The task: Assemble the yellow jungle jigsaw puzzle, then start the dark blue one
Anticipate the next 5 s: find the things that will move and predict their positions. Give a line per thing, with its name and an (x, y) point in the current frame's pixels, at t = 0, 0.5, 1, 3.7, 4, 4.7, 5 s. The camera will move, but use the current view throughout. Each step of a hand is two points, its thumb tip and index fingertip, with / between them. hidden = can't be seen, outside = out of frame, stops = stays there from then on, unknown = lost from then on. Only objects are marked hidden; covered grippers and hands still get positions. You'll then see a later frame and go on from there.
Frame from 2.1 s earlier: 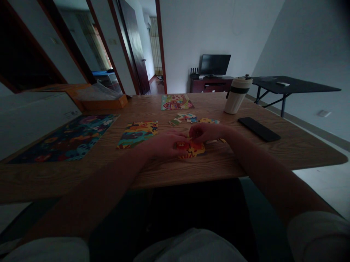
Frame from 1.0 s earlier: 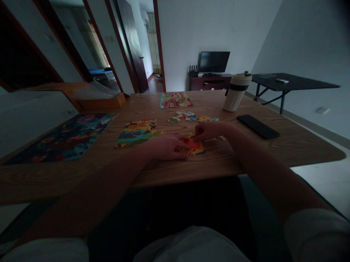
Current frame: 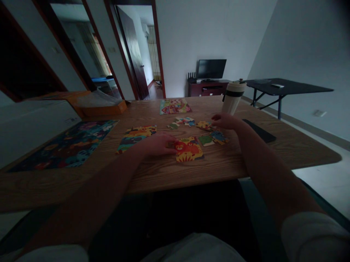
red lion puzzle section: (188, 149) (191, 151) (192, 152) (198, 155) stops
teal and yellow jungle puzzle section: (136, 138) (136, 138) (136, 138) hidden hidden (139, 158) (143, 157)
yellow puzzle piece: (203, 124) (202, 124) (187, 128) (174, 148) stops
left hand: (178, 153)/(181, 144) (180, 154)/(182, 145) (177, 139)/(177, 125) unknown
right hand: (213, 124)/(212, 121) (202, 130)/(206, 125) (191, 134)/(191, 125) (183, 157)/(180, 144) (184, 157)/(180, 145) stops

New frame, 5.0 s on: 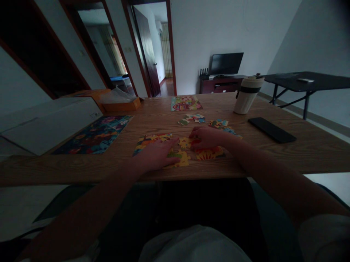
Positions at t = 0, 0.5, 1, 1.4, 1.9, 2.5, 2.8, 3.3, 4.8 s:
red lion puzzle section: (207, 152) (207, 152) (207, 151) (207, 152) (204, 153) (205, 153) (204, 153) (204, 154) (201, 146)
left hand: (180, 160)/(179, 138) (184, 158)/(181, 138) (185, 157)/(182, 134) (186, 156)/(182, 136) (186, 156)/(182, 141) (184, 158)/(185, 145) (183, 159)/(184, 147) (184, 162)/(183, 146) (182, 163)/(181, 147)
right hand: (192, 149)/(189, 143) (191, 148)/(191, 140) (191, 147)/(191, 139) (192, 147)/(191, 139) (189, 149)/(188, 142) (191, 147)/(188, 142) (189, 147)/(187, 143) (189, 146)/(187, 142) (201, 169)/(191, 163)

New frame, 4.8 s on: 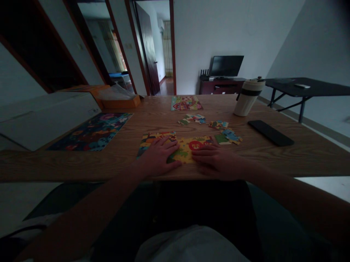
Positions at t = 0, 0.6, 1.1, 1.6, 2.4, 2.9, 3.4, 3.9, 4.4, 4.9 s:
light blue puzzle piece: hidden hidden hidden (224, 129) (220, 122) (218, 121) (220, 122) (213, 119) (213, 119) (191, 130)
left hand: (182, 163)/(181, 147) (190, 161)/(189, 144) (207, 176)/(209, 154) (170, 115)/(171, 115) (174, 127)/(173, 123) (166, 125)/(168, 124) unknown
right hand: (201, 169)/(190, 163) (226, 127)/(219, 119) (231, 143)/(228, 132) (225, 135)/(221, 127) (223, 119)/(220, 113) (221, 119)/(217, 116) (221, 122)/(218, 119) (216, 118)/(217, 117) (216, 118)/(216, 117) (195, 130)/(192, 127)

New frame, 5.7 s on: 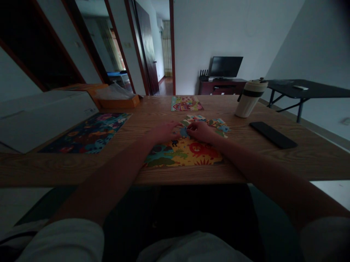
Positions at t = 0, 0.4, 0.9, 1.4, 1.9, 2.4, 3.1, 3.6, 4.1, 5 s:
left hand: (182, 136)/(184, 127) (182, 138)/(183, 138) (182, 138)/(184, 137) (182, 138)/(183, 137) (180, 138)/(183, 136) (181, 139)/(181, 137) (173, 133)/(175, 134) (172, 137)/(177, 138) (174, 138)/(176, 140) (177, 136)/(176, 138)
right hand: (188, 131)/(188, 132) (195, 124)/(194, 126) (224, 121)/(224, 122) (222, 129)/(226, 129) (223, 128)/(226, 129) (223, 128)/(226, 129) (187, 138)/(182, 136) (186, 140)/(181, 138) (207, 118)/(205, 117) (219, 116)/(221, 115)

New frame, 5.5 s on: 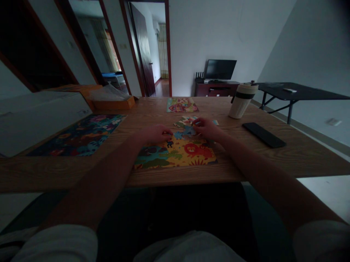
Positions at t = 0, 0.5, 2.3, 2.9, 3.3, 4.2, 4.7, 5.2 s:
blue puzzle piece with cream edge: hidden hidden hidden hidden hidden (194, 120) (187, 120) (179, 129)
right hand: (193, 128)/(192, 126) (193, 131)/(191, 129) (56, 207)/(65, 191) unknown

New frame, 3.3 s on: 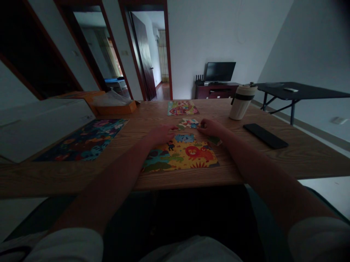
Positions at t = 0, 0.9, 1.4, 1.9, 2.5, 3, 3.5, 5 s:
blue puzzle piece with cream edge: hidden (195, 122) (188, 123) (179, 132) stops
teal puzzle piece with cream edge: (214, 125) (214, 125) (214, 125) (214, 125) (214, 125) (214, 125) (212, 124) (191, 126)
right hand: (198, 129)/(200, 126) (194, 126)/(201, 123) (186, 125)/(191, 119) (186, 135)/(183, 134) (191, 128)/(190, 124) (186, 135)/(181, 133) (216, 126)/(214, 123) (192, 127)/(186, 120)

